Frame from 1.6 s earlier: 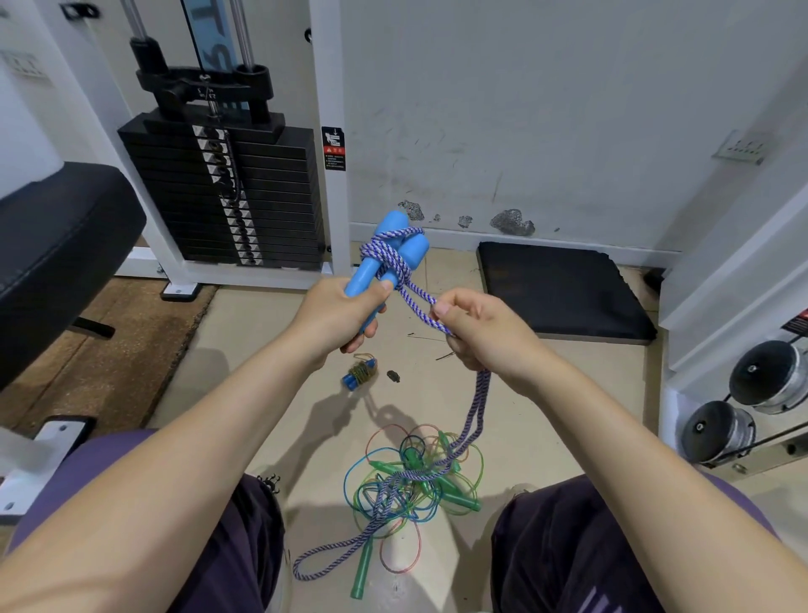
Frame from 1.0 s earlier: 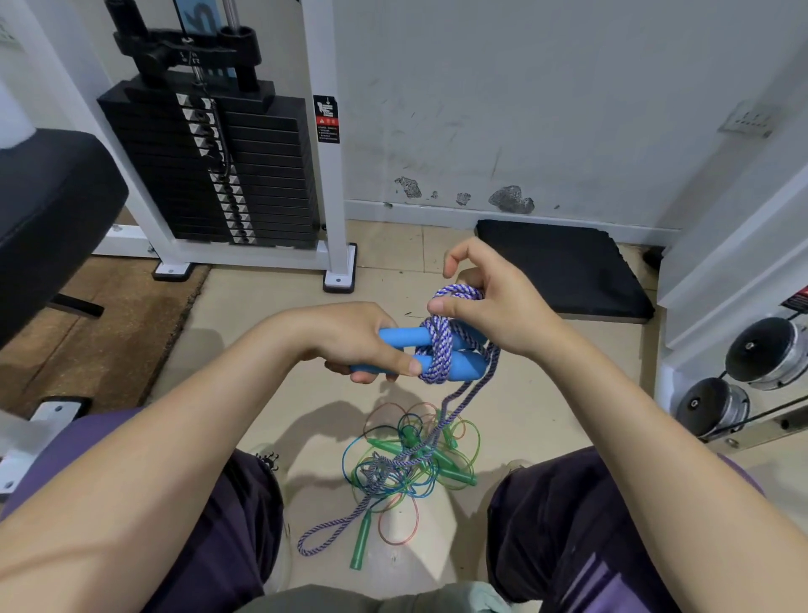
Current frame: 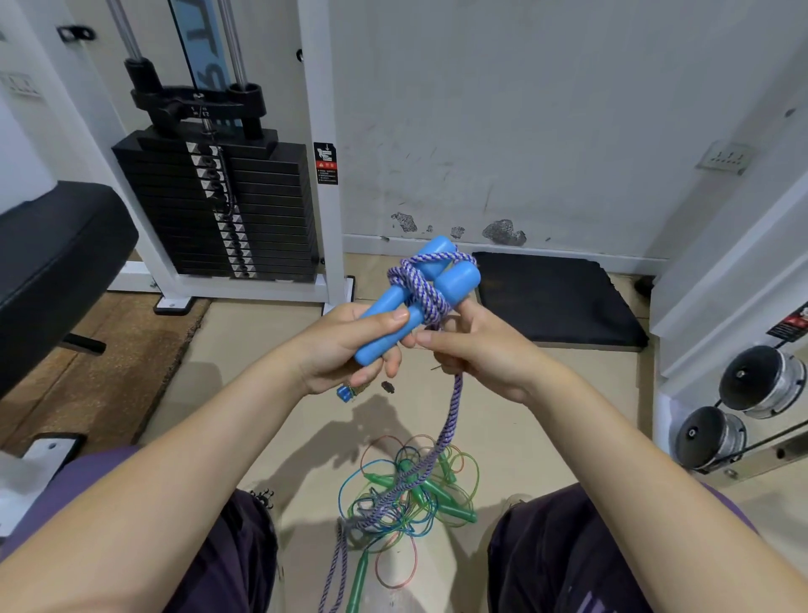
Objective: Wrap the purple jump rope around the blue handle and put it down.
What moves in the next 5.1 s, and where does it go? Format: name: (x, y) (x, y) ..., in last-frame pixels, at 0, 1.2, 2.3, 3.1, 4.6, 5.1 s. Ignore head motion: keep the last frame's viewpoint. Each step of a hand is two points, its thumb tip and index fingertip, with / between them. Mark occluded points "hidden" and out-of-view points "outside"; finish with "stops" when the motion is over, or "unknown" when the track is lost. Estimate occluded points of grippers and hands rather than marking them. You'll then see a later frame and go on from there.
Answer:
purple jump rope with blue handles: (418, 291) (421, 352) (365, 266) (421, 339) (400, 278) (406, 324)
left hand: (405, 315)/(409, 344) (412, 368)/(386, 388) (373, 282)/(363, 306) (419, 354)/(396, 371) (404, 301)/(395, 323) (410, 342)/(389, 361)
right hand: (416, 332)/(416, 309) (429, 328)/(450, 344) (426, 324)/(425, 328) (428, 334)/(440, 345) (434, 313)/(434, 333) (427, 324)/(436, 341)

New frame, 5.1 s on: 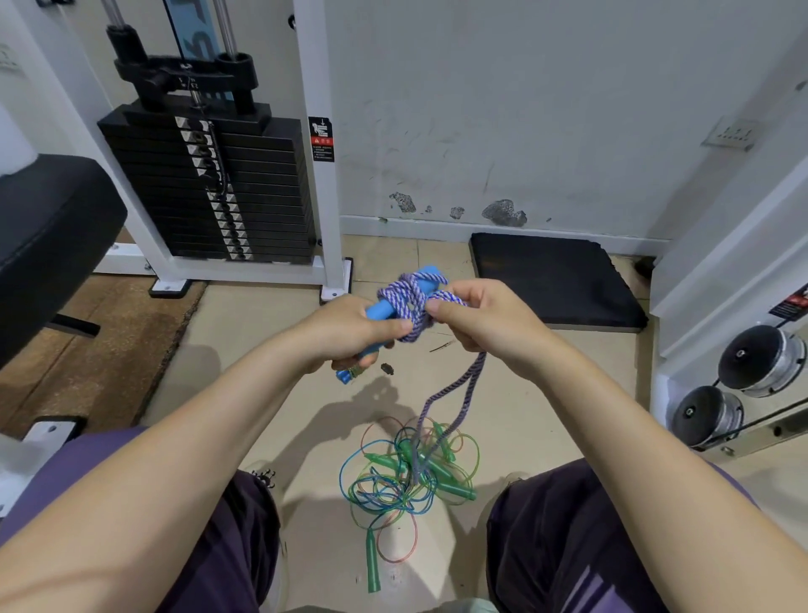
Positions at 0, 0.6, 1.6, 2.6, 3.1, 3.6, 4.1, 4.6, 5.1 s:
purple jump rope with blue handles: (407, 303) (433, 362) (424, 351) (430, 306) (408, 266) (393, 274) (432, 363) (428, 353) (382, 246)
left hand: (411, 322)/(389, 342) (439, 369)/(399, 381) (442, 370)/(416, 385) (433, 327)/(402, 352) (399, 275)/(392, 323) (400, 286)/(379, 321) (426, 379)/(381, 384) (422, 373)/(378, 376) (387, 255)/(369, 291)
right hand: (428, 303)/(437, 321) (421, 324)/(449, 313) (407, 311)/(422, 317) (463, 249)/(431, 282) (423, 312)/(414, 309) (433, 299)/(452, 325) (422, 313)/(462, 325) (419, 304)/(439, 319) (409, 314)/(404, 321)

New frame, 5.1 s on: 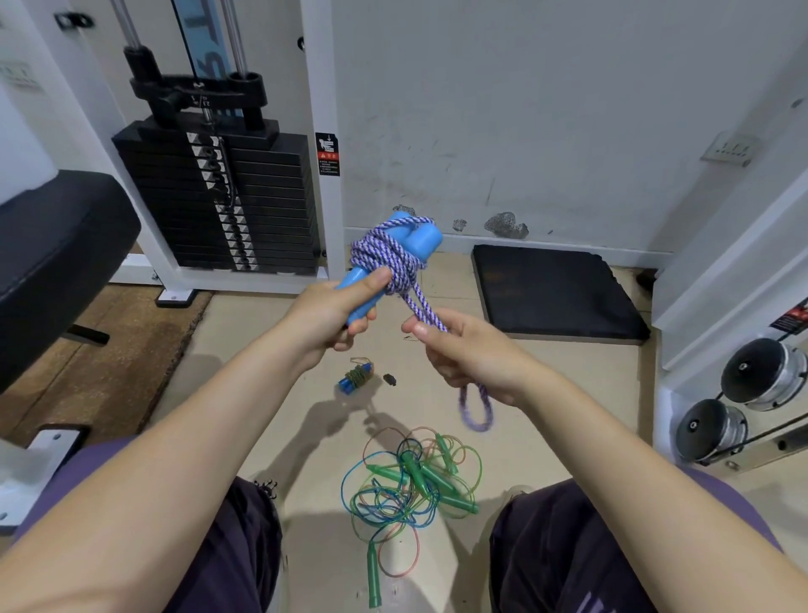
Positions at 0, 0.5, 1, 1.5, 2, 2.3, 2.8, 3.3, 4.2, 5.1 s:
purple jump rope with blue handles: (386, 259) (387, 285) (431, 363) (410, 387) (409, 390) (391, 372) (388, 366) (394, 368) (393, 363) (388, 356)
left hand: (391, 268)/(374, 303) (393, 299)/(365, 330) (423, 377)/(383, 387) (447, 381)/(443, 365) (450, 371)/(426, 378) (426, 339)/(403, 362) (421, 336)/(394, 355) (432, 340)/(402, 355) (426, 329)/(402, 350) (418, 317)/(404, 347)
right hand: (413, 326)/(407, 332) (437, 303)/(456, 334) (441, 322)/(464, 345) (410, 342)/(428, 359) (422, 341)/(473, 342) (441, 331)/(459, 336) (439, 347)/(460, 363) (430, 343)/(438, 335) (424, 338)/(437, 333) (454, 319)/(460, 323)

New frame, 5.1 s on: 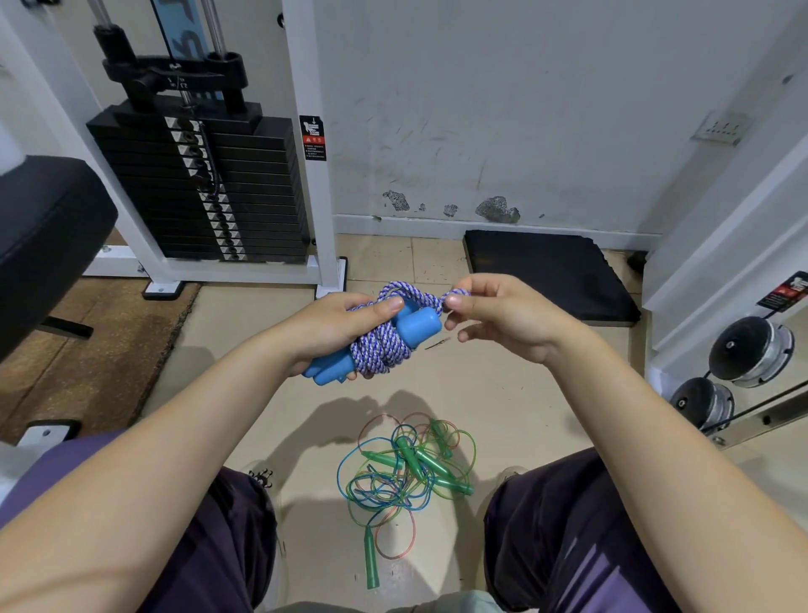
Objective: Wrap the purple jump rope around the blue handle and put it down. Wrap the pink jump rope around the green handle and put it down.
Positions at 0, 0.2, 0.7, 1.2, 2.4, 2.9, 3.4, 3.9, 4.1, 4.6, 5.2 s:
purple jump rope with blue handles: (377, 341) (383, 356) (396, 389) (395, 386) (387, 375) stops
pink jump rope with green handles: (405, 474) (405, 474) (405, 474) (405, 474) (405, 474) (405, 474) (413, 476) (424, 412) (462, 363) (470, 365) (471, 330)
tangled blue and green jump ropes: (391, 482) (391, 482) (391, 482) (391, 482) (391, 482) (391, 482) (392, 497) (401, 430) (423, 399) (423, 466) (410, 457)
left hand: (407, 301)/(394, 332) (414, 328)/(392, 350) (434, 395)/(416, 381) (432, 390)/(416, 376) (370, 375)/(365, 379) (366, 385)/(347, 378) (411, 445)/(402, 440) (414, 371)/(409, 378) (441, 316)/(436, 324) (408, 297)/(402, 304) (423, 335)/(425, 340)
right hand: (443, 303)/(449, 306) (469, 270)/(476, 274) (454, 267)/(461, 269) (446, 263)/(454, 267) (394, 355)/(400, 364) (406, 373)/(416, 369) (409, 437)/(416, 433) (415, 377)/(427, 380) (446, 323)/(455, 333) (469, 329)/(489, 331) (483, 254)/(486, 258)

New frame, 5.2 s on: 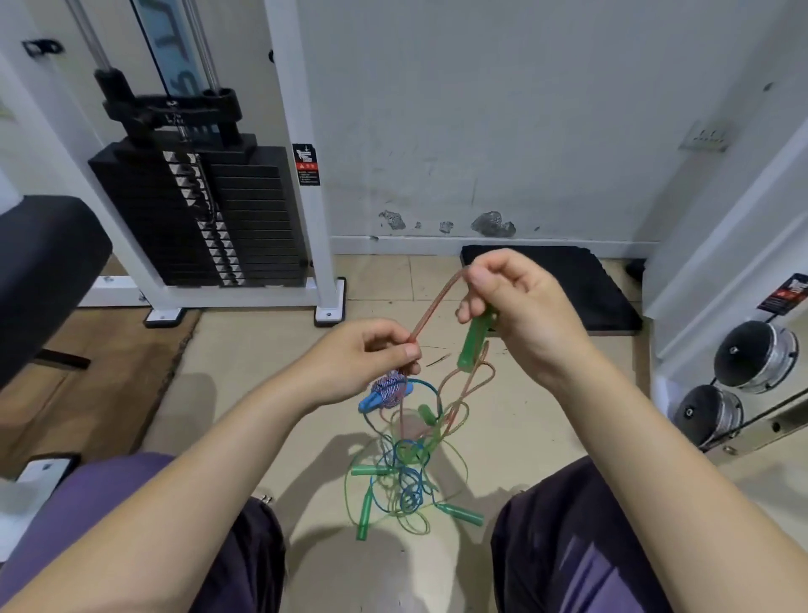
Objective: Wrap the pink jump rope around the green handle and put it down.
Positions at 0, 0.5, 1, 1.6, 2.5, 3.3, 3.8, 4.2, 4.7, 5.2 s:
pink jump rope with green handles: (461, 348) (441, 379) (455, 370) (454, 373) (415, 349) (407, 376) (379, 362) (407, 378) (412, 381) (416, 368)
tangled blue and green jump ropes: (404, 480) (382, 483) (375, 476) (392, 496) (392, 496) (392, 496) (392, 496) (391, 464) (395, 462) (378, 449)
left hand: (414, 354)/(417, 360) (402, 321)/(407, 330) (333, 272)/(348, 285) (402, 334)/(391, 312) (420, 359)/(427, 354) (430, 396)/(425, 401) (386, 303)/(407, 307) (416, 377)/(409, 376) (411, 350)/(407, 364) (381, 329)/(377, 325)
right hand: (468, 272)/(471, 276) (436, 332)/(436, 336) (443, 355)/(445, 359) (439, 320)/(437, 331) (427, 326)/(429, 335) (433, 312)/(421, 315) (423, 382)/(413, 389) (444, 306)/(431, 308) (432, 333)/(434, 337) (468, 302)/(469, 306)

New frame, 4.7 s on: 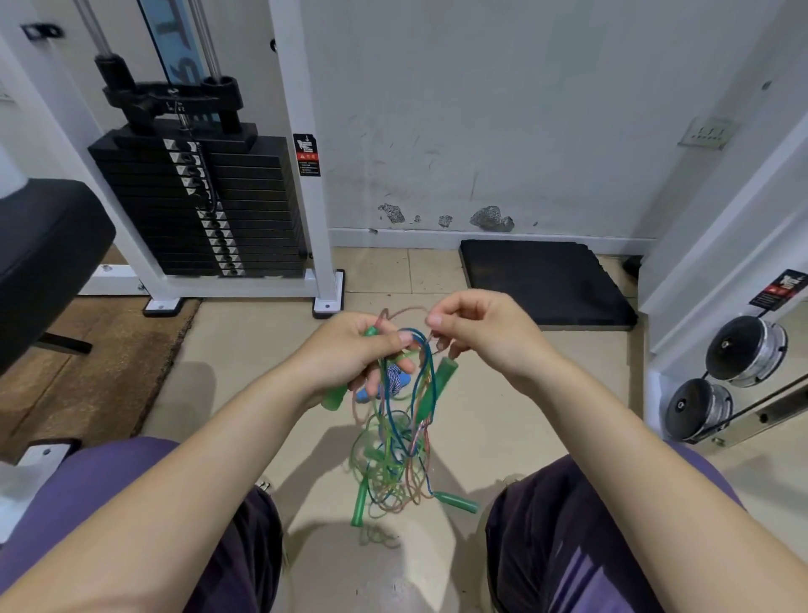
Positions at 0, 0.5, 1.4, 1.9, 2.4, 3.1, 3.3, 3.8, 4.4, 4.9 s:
pink jump rope with green handles: (410, 367) (414, 354) (384, 343) (392, 340) (405, 346) (385, 343) (376, 357) (405, 364) (401, 366) (395, 384)
tangled blue and green jump ropes: (394, 436) (378, 423) (384, 474) stops
left hand: (409, 336)/(406, 350) (381, 316)/(377, 312) (419, 322)/(402, 334) (378, 340)/(366, 313) (414, 362)/(412, 353) (400, 321)/(401, 331) (412, 334)/(408, 352) (395, 371)/(389, 378) (403, 343)/(398, 363) (410, 348)/(403, 376)
right hand: (430, 320)/(432, 324) (466, 290)/(467, 294) (399, 370)/(405, 358) (429, 319)/(433, 324) (435, 309)/(430, 319) (449, 311)/(470, 314) (416, 348)/(414, 322) (439, 295)/(439, 302) (425, 319)/(428, 306) (400, 379)/(407, 358)

